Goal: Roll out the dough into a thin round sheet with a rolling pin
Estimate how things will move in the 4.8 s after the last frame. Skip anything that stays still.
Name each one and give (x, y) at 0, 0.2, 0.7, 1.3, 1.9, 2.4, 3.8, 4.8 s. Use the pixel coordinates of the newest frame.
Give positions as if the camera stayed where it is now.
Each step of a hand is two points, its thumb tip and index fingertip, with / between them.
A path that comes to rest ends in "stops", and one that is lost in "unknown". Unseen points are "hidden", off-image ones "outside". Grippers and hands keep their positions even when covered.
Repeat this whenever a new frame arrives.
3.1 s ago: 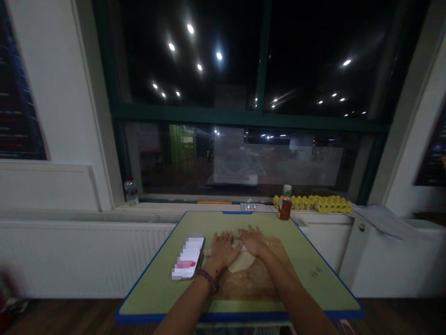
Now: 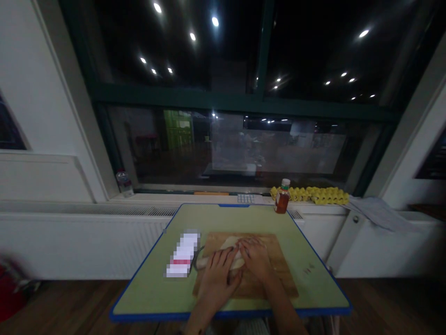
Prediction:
wooden rolling pin: (230, 257) (230, 255) (232, 258) (233, 245) (234, 243) (236, 248) stops
flat round dough: (232, 252) (233, 251) (233, 255) (237, 256) (237, 257) (239, 257) (239, 259) (234, 252)
left hand: (237, 271)/(238, 250) (237, 272)/(237, 251) (233, 271)/(234, 248) (228, 241)/(224, 232) (226, 235)/(220, 226) (237, 253)/(235, 235) (235, 237)/(226, 226) (238, 281)/(245, 257)
right hand: (243, 245)/(237, 245) (243, 246)/(237, 245) (245, 248)/(239, 242) (240, 232)/(237, 223) (236, 226)/(237, 218) (248, 241)/(241, 232) (236, 233)/(231, 227) (249, 249)/(245, 241)

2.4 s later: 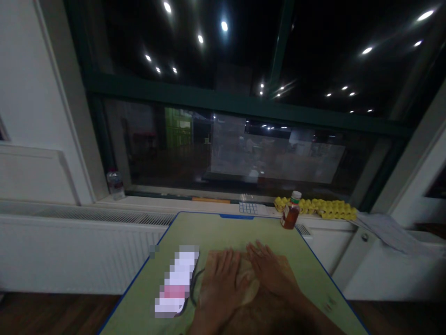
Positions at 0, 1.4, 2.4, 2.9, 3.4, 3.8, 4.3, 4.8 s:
wooden rolling pin: (240, 271) (241, 264) (244, 271) (260, 246) (257, 249) (254, 249) (249, 258) (247, 270)
left hand: (244, 279)/(240, 255) (240, 257)/(229, 242) (246, 321)/(256, 289) (251, 307)/(253, 282) (265, 334)/(262, 295) (254, 313)/(252, 275) (257, 308)/(249, 281) (238, 256)/(237, 247)
right hand: (254, 262)/(246, 250) (240, 250)/(233, 242) (257, 274)/(252, 263) (267, 257)/(264, 250) (265, 259)/(262, 251) (264, 260)/(261, 253) (260, 265)/(256, 259) (256, 277)/(253, 269)

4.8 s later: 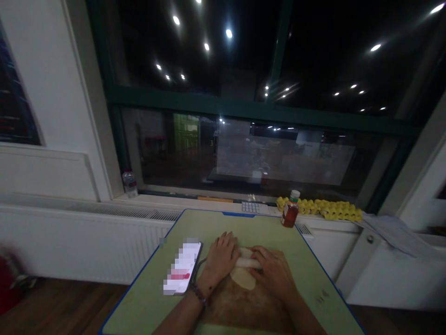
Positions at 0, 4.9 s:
right hand: (253, 269)/(250, 262) (245, 252)/(245, 241)

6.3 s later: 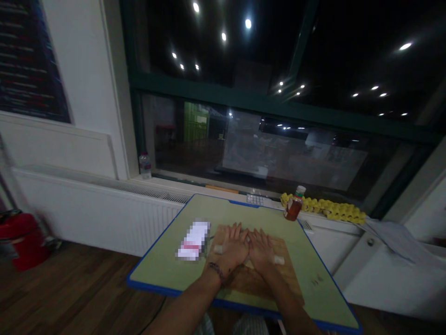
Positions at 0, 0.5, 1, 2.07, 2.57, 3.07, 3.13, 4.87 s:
wooden rolling pin: (249, 255) (249, 246) (248, 252) (248, 249) (248, 257) stops
left hand: (244, 244)/(247, 233) (245, 226)/(240, 216) (242, 239)/(244, 228) (243, 231)/(241, 220) (247, 246)/(248, 232) unknown

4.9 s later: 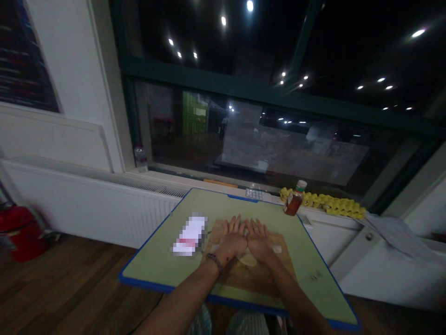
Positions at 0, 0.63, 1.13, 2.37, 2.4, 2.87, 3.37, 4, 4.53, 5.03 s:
wooden rolling pin: (247, 248) (248, 257) (245, 244) (247, 246) (247, 246) (249, 260) (246, 244) (247, 264) (277, 228) (273, 228)
flat round dough: (247, 255) (246, 253) (246, 251) (247, 253) (247, 252) (246, 252) (246, 252) (245, 246) stops
left hand: (242, 237)/(245, 224) (246, 246)/(251, 230) (241, 227)/(241, 215) (241, 230)/(243, 217) (241, 230)/(242, 216) (245, 250)/(251, 234) (240, 227)/(241, 215) (241, 263)/(246, 246) (233, 256)/(233, 240) (251, 270)/(256, 258)

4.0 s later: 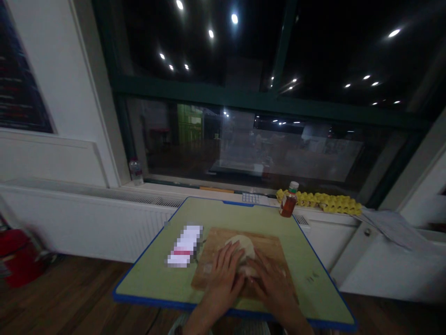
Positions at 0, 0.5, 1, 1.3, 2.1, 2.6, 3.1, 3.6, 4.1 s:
wooden rolling pin: (244, 271) (271, 231) (267, 232) (267, 231) (267, 232) (265, 231) (263, 232) (242, 246) (267, 232)
left hand: (237, 270)/(242, 252) (229, 264)/(229, 247) (248, 277)/(253, 264) (239, 269)/(250, 261) (248, 235)/(247, 244) (239, 236)/(238, 237) (229, 228)/(233, 217) (225, 222)/(230, 220) (242, 256)/(237, 240)
right hand: (253, 278)/(247, 260) (275, 246)/(270, 237) (271, 246)/(266, 241) (271, 246)/(266, 242) (271, 246)/(266, 238) (270, 246)/(263, 244) (262, 247)/(260, 242) (250, 263)/(249, 253) (264, 248)/(262, 242)

